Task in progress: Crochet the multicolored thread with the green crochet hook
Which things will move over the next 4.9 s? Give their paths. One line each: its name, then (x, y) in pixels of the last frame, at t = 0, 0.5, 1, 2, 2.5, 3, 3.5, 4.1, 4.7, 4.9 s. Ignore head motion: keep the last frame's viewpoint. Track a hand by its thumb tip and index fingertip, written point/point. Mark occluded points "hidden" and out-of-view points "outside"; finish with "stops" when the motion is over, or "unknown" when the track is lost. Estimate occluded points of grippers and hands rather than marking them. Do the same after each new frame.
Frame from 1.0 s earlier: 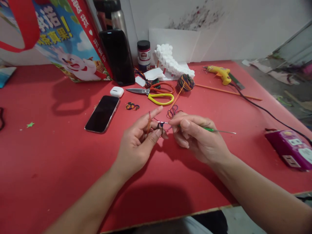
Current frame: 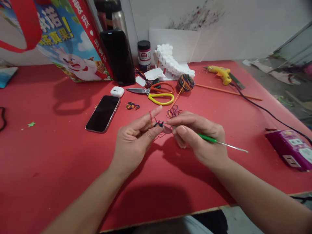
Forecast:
green crochet hook: (206, 138) (199, 148) (196, 152) (199, 153) (192, 155) (189, 145) (196, 141) (207, 136) (191, 131) (188, 131)
multicolored thread with crocheted stitches: (160, 125) (161, 127) (161, 132) (161, 126) (163, 126) (156, 125) (154, 124) (155, 130) (160, 134) (159, 132)
left hand: (164, 125)/(162, 106) (173, 129)/(170, 108) (165, 125)/(167, 110) (166, 127)/(165, 104) (165, 127)/(161, 105) (158, 125)/(159, 101) (157, 123)/(158, 102) (156, 129)/(163, 108) (162, 132)/(169, 113) (162, 131)/(167, 112)
right hand: (176, 127)/(169, 124) (170, 137)/(159, 134) (166, 143)/(158, 141) (174, 139)/(160, 137) (169, 138)/(162, 136) (167, 139)/(165, 131) (174, 135)/(167, 132) (182, 134)/(183, 132) (188, 130)/(188, 130) (186, 129)/(186, 129)

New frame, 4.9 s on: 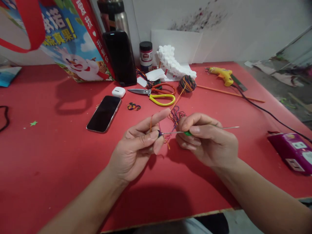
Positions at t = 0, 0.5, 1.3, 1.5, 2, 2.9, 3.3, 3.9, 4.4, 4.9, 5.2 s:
green crochet hook: (190, 133) (191, 133) (201, 134) (203, 143) (213, 140) (206, 157) (206, 151) (210, 139) (209, 146) (194, 154) (188, 156)
multicolored thread with crocheted stitches: (160, 134) (160, 135) (165, 130) (168, 134) (174, 137) (167, 132) (163, 129) (160, 129) (159, 127) (161, 127) (162, 128)
left hand: (163, 132)/(168, 113) (162, 134)/(168, 115) (167, 130)/(166, 105) (171, 134)/(174, 110) (175, 137)/(179, 112) (173, 132)/(165, 104) (165, 126)/(155, 97) (162, 125)/(157, 99) (159, 125)/(158, 101) (165, 125)/(156, 103) (168, 128)/(160, 105)
right hand: (188, 131)/(188, 131) (189, 129)/(188, 130) (175, 134)/(181, 126) (170, 143)/(172, 134) (176, 135)/(178, 136) (173, 139)/(169, 138) (177, 140)/(167, 135) (177, 139)/(172, 134) (177, 137)/(166, 138) (172, 143)/(160, 137) (173, 141)/(156, 135)

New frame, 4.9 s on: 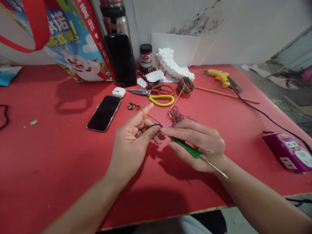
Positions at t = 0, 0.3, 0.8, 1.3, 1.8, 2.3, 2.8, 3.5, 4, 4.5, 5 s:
green crochet hook: (192, 151) (186, 153) (188, 155) (193, 148) (177, 154) (193, 149) (189, 149) (186, 133) (184, 135) (180, 137) (192, 145)
multicolored thread with crocheted stitches: (160, 126) (161, 127) (159, 126) (157, 124) (158, 126) (159, 126) (156, 124) (161, 125) (155, 124) (149, 123) (165, 130)
left hand: (164, 123)/(155, 102) (167, 126)/(159, 105) (160, 126)/(162, 99) (159, 122)/(158, 97) (160, 126)/(163, 101) (161, 125)/(161, 96) (165, 124)/(158, 100) (163, 124)/(162, 117) (161, 122)/(156, 116) (156, 121)/(149, 113) (166, 129)/(165, 122)
right hand: (171, 141)/(159, 134) (171, 139)/(156, 133) (172, 142)/(159, 133) (174, 138)/(159, 130) (167, 143)/(158, 130) (172, 138)/(159, 131) (173, 139)/(157, 128) (175, 133)/(165, 107) (151, 145)/(152, 131) (155, 148)/(159, 156) (170, 138)/(167, 126)

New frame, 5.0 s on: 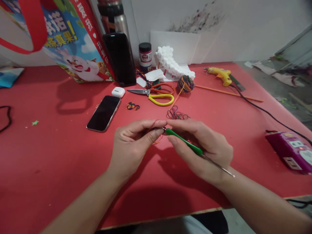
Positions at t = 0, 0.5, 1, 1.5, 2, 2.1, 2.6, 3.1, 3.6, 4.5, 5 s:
green crochet hook: (190, 146) (201, 142) (213, 133) (213, 145) (179, 161) (178, 160) (198, 139) (212, 121) (201, 121) (188, 126) (185, 127)
multicolored thread with crocheted stitches: (163, 130) (161, 127) (162, 129) (159, 126) (155, 122) (155, 122) (157, 122) (162, 130) (164, 135) (161, 128) (161, 129)
left hand: (165, 129)/(163, 122) (164, 127)/(164, 118) (165, 128)/(167, 119) (163, 126)/(161, 113) (161, 123)/(153, 109) (160, 122)/(153, 108) (160, 121)/(158, 110) (165, 129)/(166, 119) (169, 134)/(168, 124) (166, 124)/(157, 120) (166, 128)/(155, 116)
right hand: (168, 138)/(165, 127) (175, 133)/(168, 131) (182, 128)/(182, 130) (179, 134)/(174, 134) (167, 148)/(156, 139) (165, 147)/(157, 137) (173, 130)/(168, 127) (185, 120)/(186, 125) (189, 121)/(188, 126) (176, 122)/(174, 123) (177, 122)/(175, 124)

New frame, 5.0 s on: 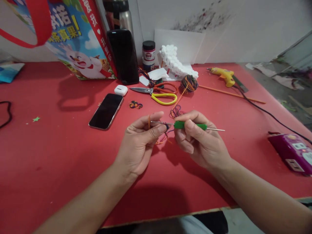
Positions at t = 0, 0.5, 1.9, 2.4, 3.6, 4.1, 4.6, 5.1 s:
green crochet hook: (192, 125) (192, 123) (186, 125) (186, 127) (184, 126) (187, 126) (186, 121) (187, 118)
left hand: (172, 126)/(160, 114) (165, 116)/(160, 114) (168, 120)/(158, 121) (172, 124)/(162, 115) (170, 122)/(160, 121) (174, 124)/(163, 123) (174, 123)/(162, 120) (170, 122)/(161, 121)
right hand: (184, 120)/(180, 122) (183, 117)/(179, 119) (178, 119)/(174, 119) (176, 124)/(172, 121) (159, 133)/(168, 130) (165, 134)/(169, 133) (162, 130)/(162, 133) (165, 131)/(167, 129)

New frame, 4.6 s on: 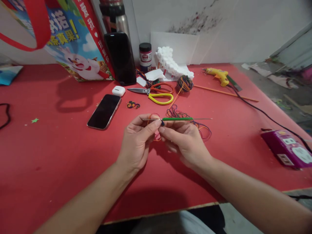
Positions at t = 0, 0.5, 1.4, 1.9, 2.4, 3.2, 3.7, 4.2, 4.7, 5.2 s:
green crochet hook: (179, 119) (181, 116) (177, 115) (179, 116) (176, 114) (189, 129) (190, 126) (186, 125) (189, 131) (181, 139)
left hand: (168, 121)/(157, 119) (164, 120)/(157, 120) (166, 119)/(156, 118) (166, 120)/(155, 117) (165, 119)/(153, 117) (169, 125)/(159, 121) (168, 126)/(161, 112) (166, 124)/(158, 105) (162, 120)/(150, 100) (162, 122)/(151, 101)
right hand: (157, 128)/(158, 131) (161, 129)/(163, 127) (157, 129)/(156, 125) (154, 128)/(159, 131) (156, 126)/(162, 131) (170, 132)/(168, 126) (178, 125)/(171, 119) (174, 126)/(172, 119) (172, 128)/(168, 120) (163, 132)/(157, 124)

